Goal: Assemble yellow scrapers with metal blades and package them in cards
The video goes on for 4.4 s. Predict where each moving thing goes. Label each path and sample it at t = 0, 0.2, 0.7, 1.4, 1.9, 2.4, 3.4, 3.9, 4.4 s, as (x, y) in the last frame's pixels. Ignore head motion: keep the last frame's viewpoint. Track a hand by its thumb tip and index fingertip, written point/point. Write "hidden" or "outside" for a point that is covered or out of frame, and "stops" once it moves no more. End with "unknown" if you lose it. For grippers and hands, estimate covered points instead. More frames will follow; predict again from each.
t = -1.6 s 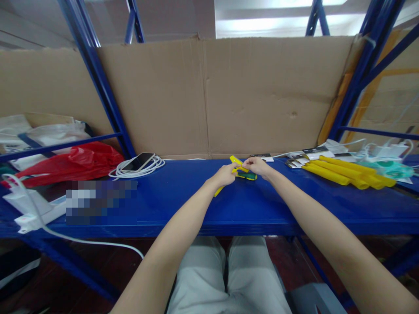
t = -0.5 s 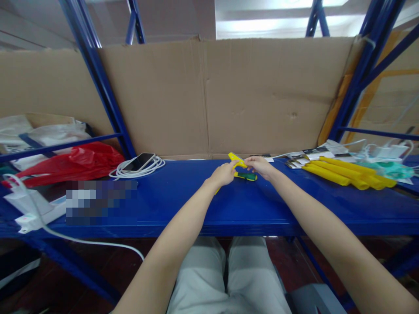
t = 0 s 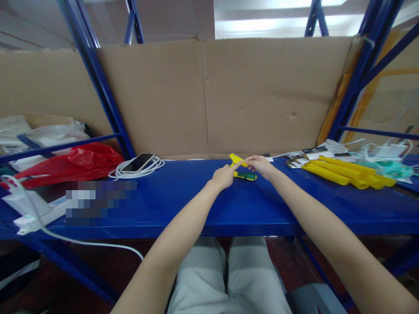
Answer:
yellow T-shaped scraper: (233, 167) (233, 167) (228, 173) stops
left hand: (232, 173)/(239, 163) (230, 173)/(239, 163) (234, 170)/(230, 155) (237, 172)/(234, 159) (238, 172)/(235, 160) (237, 172)/(235, 160) (240, 170)/(241, 158) stops
right hand: (244, 162)/(244, 162) (246, 161)/(243, 162) (275, 168)/(272, 164) (264, 167)/(262, 168) (265, 169)/(261, 169) (245, 160)/(245, 162) (241, 157)/(243, 158) stops

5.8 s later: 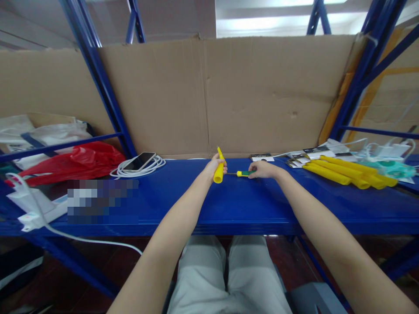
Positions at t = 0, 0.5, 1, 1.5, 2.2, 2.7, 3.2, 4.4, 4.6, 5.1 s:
green and yellow screwdriver: (245, 174) (257, 161) (254, 155) (252, 157) stops
left hand: (224, 162)/(222, 152) (226, 164)/(226, 155) (226, 164)/(228, 156) (228, 165)/(231, 157) (228, 165)/(230, 157) (229, 165)/(231, 157) (229, 166)/(231, 157) (227, 167)/(225, 157) stops
right hand: (249, 177)/(250, 174) (258, 160)/(258, 160) (257, 154)/(257, 153) (256, 156)/(256, 155) (256, 155)/(257, 155) (256, 155)/(256, 154) (254, 155)/(256, 155) (253, 152)/(257, 158) stops

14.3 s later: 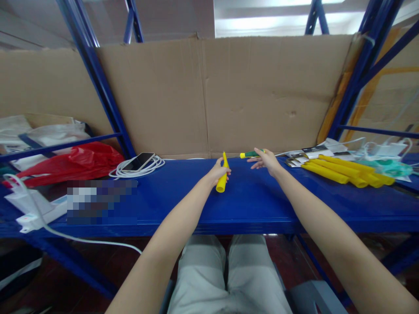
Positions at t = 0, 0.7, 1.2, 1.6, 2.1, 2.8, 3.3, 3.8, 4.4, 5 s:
green and yellow screwdriver: (249, 154) (248, 156) (249, 154) (245, 151) (248, 151) (248, 155) (247, 155) (248, 155) (261, 160) (266, 169)
left hand: (230, 171)/(223, 157) (229, 170)/(223, 158) (230, 170)/(223, 157) (229, 169)/(222, 157) (230, 169)/(223, 157) (229, 167)/(222, 155) (228, 167)/(222, 155) (229, 167)/(222, 155) (221, 167)/(219, 160) (222, 171)/(219, 163)
right hand: (253, 149)/(253, 152) (256, 146)/(254, 156) (259, 142)/(254, 150) (258, 146)/(254, 148) (259, 144)/(257, 150) (257, 150)/(252, 157) (254, 151)/(252, 155) (256, 152)/(253, 155) (268, 154)/(266, 155) (266, 166)/(268, 166)

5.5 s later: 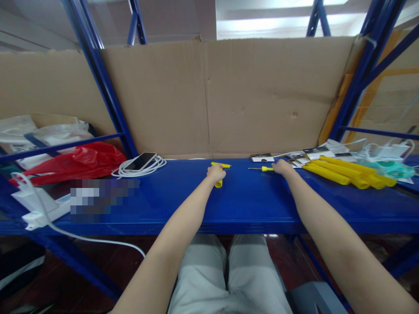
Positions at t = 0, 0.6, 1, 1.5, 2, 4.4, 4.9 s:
black and white packaging card: (263, 158) (263, 158) (263, 158) (259, 159) (255, 159) (248, 156) (245, 156)
left hand: (223, 173)/(223, 167) (217, 159)/(221, 158) (219, 157)/(224, 155) (216, 159)/(220, 158) (215, 160)/(214, 156) (220, 168)/(220, 165) (219, 164)/(219, 162)
right hand: (271, 164)/(275, 164) (265, 157)/(264, 154) (267, 158)/(267, 154) unknown

